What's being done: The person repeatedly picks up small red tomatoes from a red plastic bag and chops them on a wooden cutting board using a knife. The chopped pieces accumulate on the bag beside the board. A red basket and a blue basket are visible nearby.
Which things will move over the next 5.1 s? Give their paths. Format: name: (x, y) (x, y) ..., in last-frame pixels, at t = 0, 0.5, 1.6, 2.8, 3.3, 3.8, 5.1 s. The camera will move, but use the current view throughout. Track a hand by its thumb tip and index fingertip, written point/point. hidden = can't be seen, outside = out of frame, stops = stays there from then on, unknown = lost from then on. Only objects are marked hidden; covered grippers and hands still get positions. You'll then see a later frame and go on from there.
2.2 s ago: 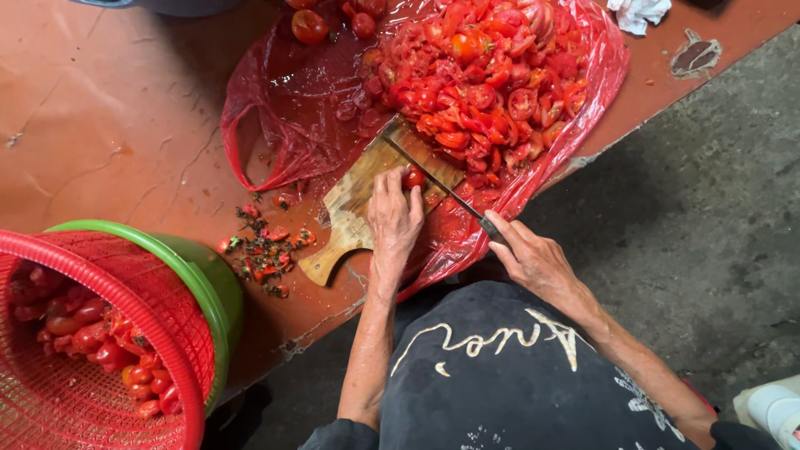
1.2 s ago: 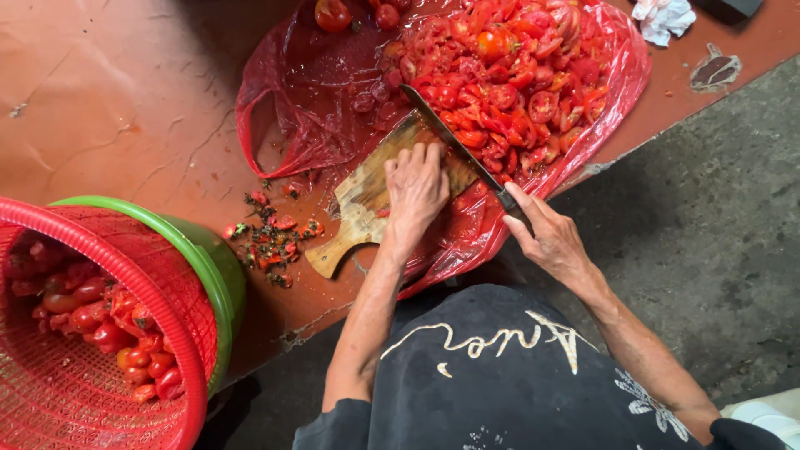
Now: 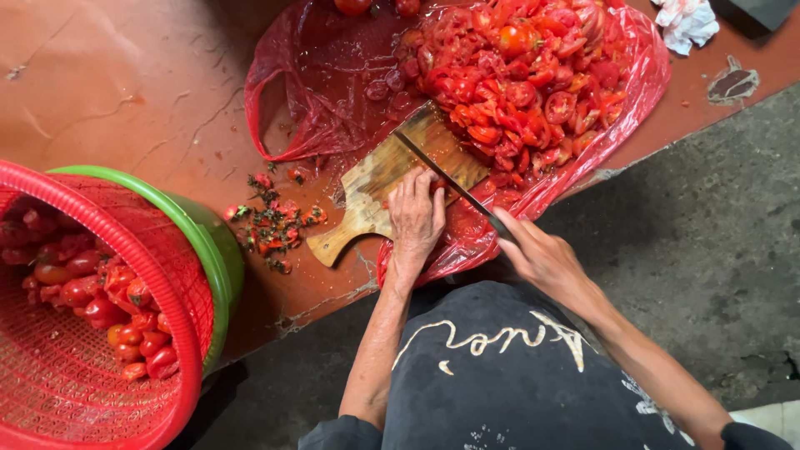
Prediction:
black-handled knife: (452, 184) (474, 187) (470, 199) (453, 181) (451, 150) (444, 183) (458, 154)
left hand: (438, 189)/(431, 171) (437, 189)/(427, 169) (432, 184)/(426, 167) (432, 182)/(423, 170) (418, 165)/(415, 160) (375, 7)/(369, 0) (388, 19)/(384, 14)
right hand: (500, 245)/(496, 206) (527, 249)/(523, 212) (522, 261)/(516, 220) (514, 244)/(507, 205) (495, 219)/(492, 179) (488, 241)/(485, 203) (489, 222)/(495, 184)

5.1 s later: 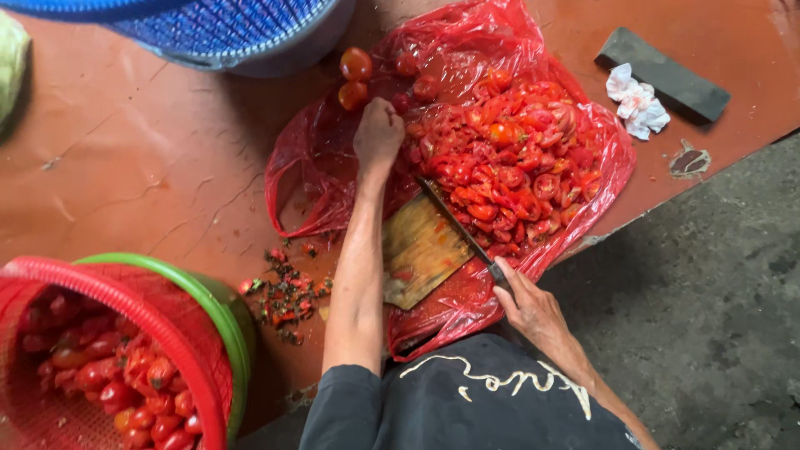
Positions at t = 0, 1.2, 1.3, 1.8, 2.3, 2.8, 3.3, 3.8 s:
black-handled knife: (464, 231) (440, 253) (453, 262) (469, 275) (464, 269) (485, 268) (481, 268) (482, 286)
small red tomato: (399, 106) (438, 260) (439, 261) (437, 258) (439, 260) (452, 250) (445, 244) (451, 267)
left hand: (393, 115)/(389, 111) (441, 264)/(435, 254) (440, 263)/(434, 253) (436, 266)/(429, 253) (438, 262)/(433, 250) (444, 258)/(444, 239) (439, 254)/(424, 241) (444, 268)/(447, 259)
right hand: (497, 293)/(500, 257) (490, 310)/(485, 277) (503, 319)/(498, 285) (524, 336)/(519, 299) (513, 321)/(508, 285) (525, 324)/(523, 288) (526, 330)/(523, 292) (525, 343)/(517, 306)

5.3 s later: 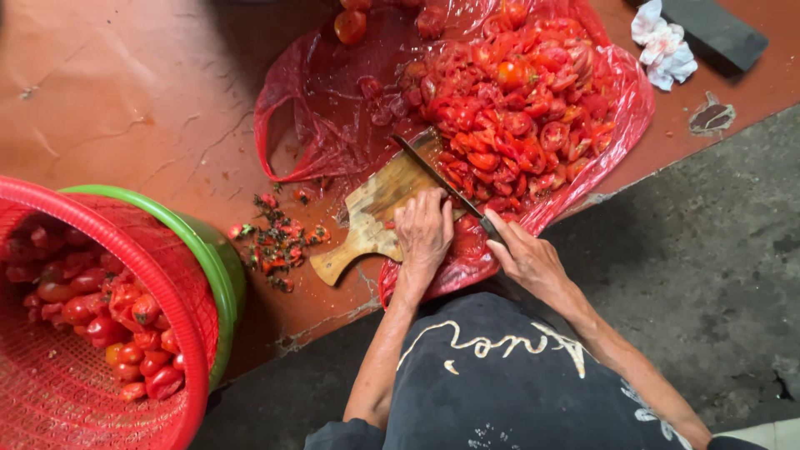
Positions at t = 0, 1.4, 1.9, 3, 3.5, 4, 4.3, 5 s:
black-handled knife: (446, 185) (469, 195) (442, 199) (453, 202) (438, 197) (449, 218) (470, 194) (440, 187)
small red tomato: (431, 22) (420, 169) (436, 204) (436, 209) (434, 210) hidden hidden hidden
small red tomato: hidden hidden hidden hidden hidden (413, 92) (405, 115) (426, 185)
left hand: (448, 206)/(442, 196) (412, 170)/(417, 166) (438, 206)/(429, 192) (431, 213)/(429, 201) (433, 214)/(431, 206) (412, 92)/(407, 89) (396, 122)/(397, 119) (421, 195)/(415, 185)
right hand: (490, 249)/(490, 211) (499, 256)/(505, 218) (489, 261)/(487, 224) (497, 259)/(495, 224) (488, 252)/(484, 217) (496, 274)/(492, 237) (503, 256)/(508, 220) (485, 248)/(485, 211)

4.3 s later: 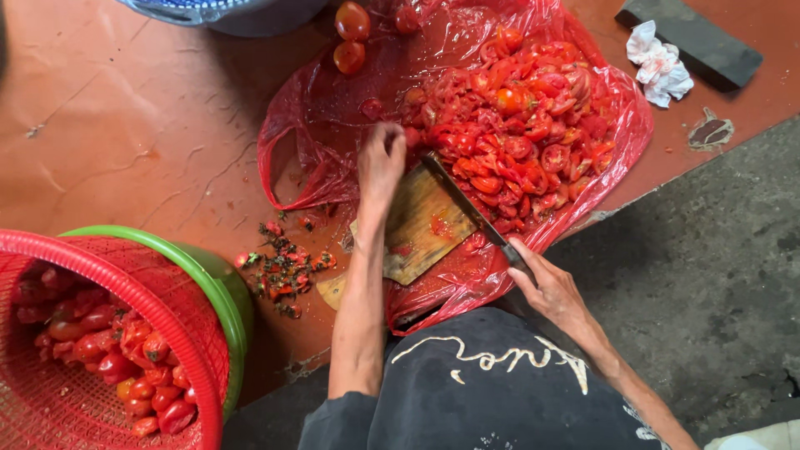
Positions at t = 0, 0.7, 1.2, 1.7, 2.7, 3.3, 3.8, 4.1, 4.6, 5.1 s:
black-handled knife: (475, 212) (445, 207) (471, 223) (464, 219) (461, 196) (453, 214) (465, 209) (469, 200) (442, 210) (479, 242)
small red tomato: (408, 136) (432, 207) (437, 218) (447, 218) (444, 220) hidden hidden hidden hidden hidden
small red tomato: (408, 19) (408, 19) (408, 19) (408, 19) (408, 19) (408, 19) (400, 23) (417, 159) (433, 218) (439, 219)
left hand: (398, 142)/(399, 139) (426, 215)/(420, 205) (426, 207)/(424, 208) (289, 286)/(278, 270) (441, 236)/(442, 220) (324, 121)/(324, 107) (398, 30)/(399, 10) (417, 165)/(408, 139) (438, 223)/(432, 211) (436, 222)/(434, 215)
right hand: (511, 273)/(514, 237) (493, 266)/(491, 230) (514, 282)/(512, 244) (515, 282)/(512, 246) (508, 252)/(504, 218) (493, 267)/(489, 233) (499, 268)/(501, 233) (501, 260)/(504, 225) (489, 269)/(487, 233) (527, 300)/(523, 264)

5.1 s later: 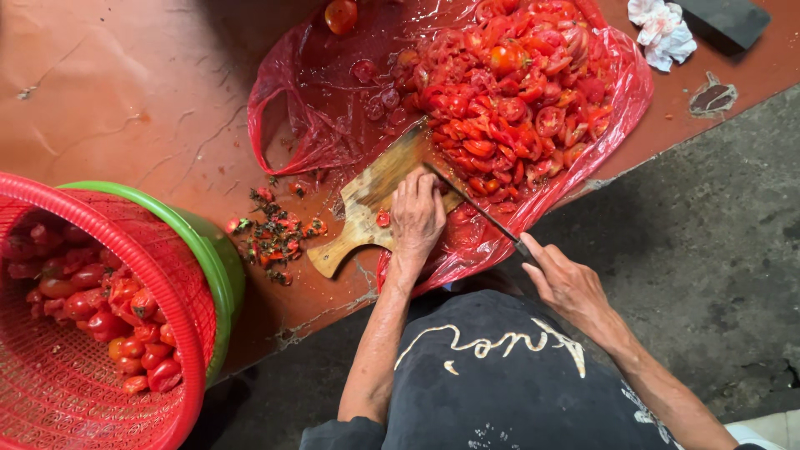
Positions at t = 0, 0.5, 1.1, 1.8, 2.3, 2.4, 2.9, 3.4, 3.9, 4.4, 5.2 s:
black-handled knife: (478, 209) (473, 199) (455, 189) (494, 214) (476, 205) (484, 215) (464, 192) (461, 186) (442, 186) (466, 197) (455, 142)
small red tomato: (438, 186) (439, 187) (436, 184) (442, 179) (439, 187) (440, 188) (458, 204) (435, 186) (432, 190) hidden hidden
orange-red tomato: (341, 16) (341, 16) (341, 16) (341, 16) (341, 16) (341, 16) (341, 16) (341, 16) (341, 16) (341, 16) (351, 45)
left hand: (434, 188)/(432, 180) (434, 189)/(436, 173) (435, 189)/(433, 175) (441, 186)/(434, 171) (436, 187)/(432, 175) (436, 189)/(435, 177) (460, 207)/(458, 193) (434, 195)/(424, 187) (431, 193)/(426, 187) (388, 160)/(384, 154) (349, 52)/(336, 28)
right hand: (525, 269)/(521, 232) (516, 258)/(514, 221) (502, 254)/(500, 216) (537, 281)/(539, 242) (523, 263)/(518, 226) (531, 273)/(527, 235) (507, 253)/(507, 215) (507, 251)/(508, 213) (491, 252)/(486, 215) (505, 255)/(503, 219) (498, 202)/(498, 163)

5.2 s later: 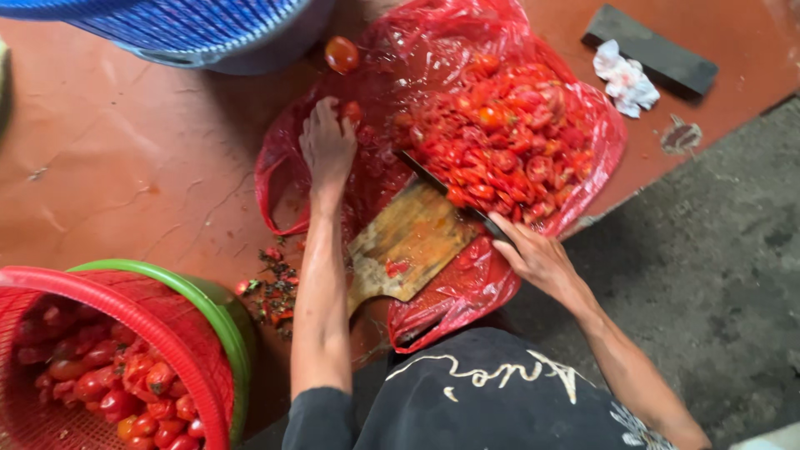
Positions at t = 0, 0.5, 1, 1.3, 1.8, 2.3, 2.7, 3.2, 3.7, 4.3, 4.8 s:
black-handled knife: (452, 194) (464, 208) (458, 205) (447, 240) (479, 260) (473, 262) (469, 256) (463, 258) (480, 263) (476, 263) (464, 254)
orange-red tomato: (349, 112) (364, 114) (437, 243) (436, 247) (438, 250) (434, 253) stops
left hand: (348, 119)/(334, 99) (368, 120)/(356, 98) (440, 247)/(428, 225) (439, 248)/(424, 231) stops
right hand: (498, 247)/(494, 211) (501, 264)/(500, 228) (499, 264)/(500, 228) (499, 292)/(493, 256) (531, 311)/(522, 275) (531, 319)/(521, 283) (525, 307)/(513, 272) (523, 316)/(514, 279) (530, 310)/(521, 275) (534, 316)/(522, 281) (522, 306)/(512, 272)

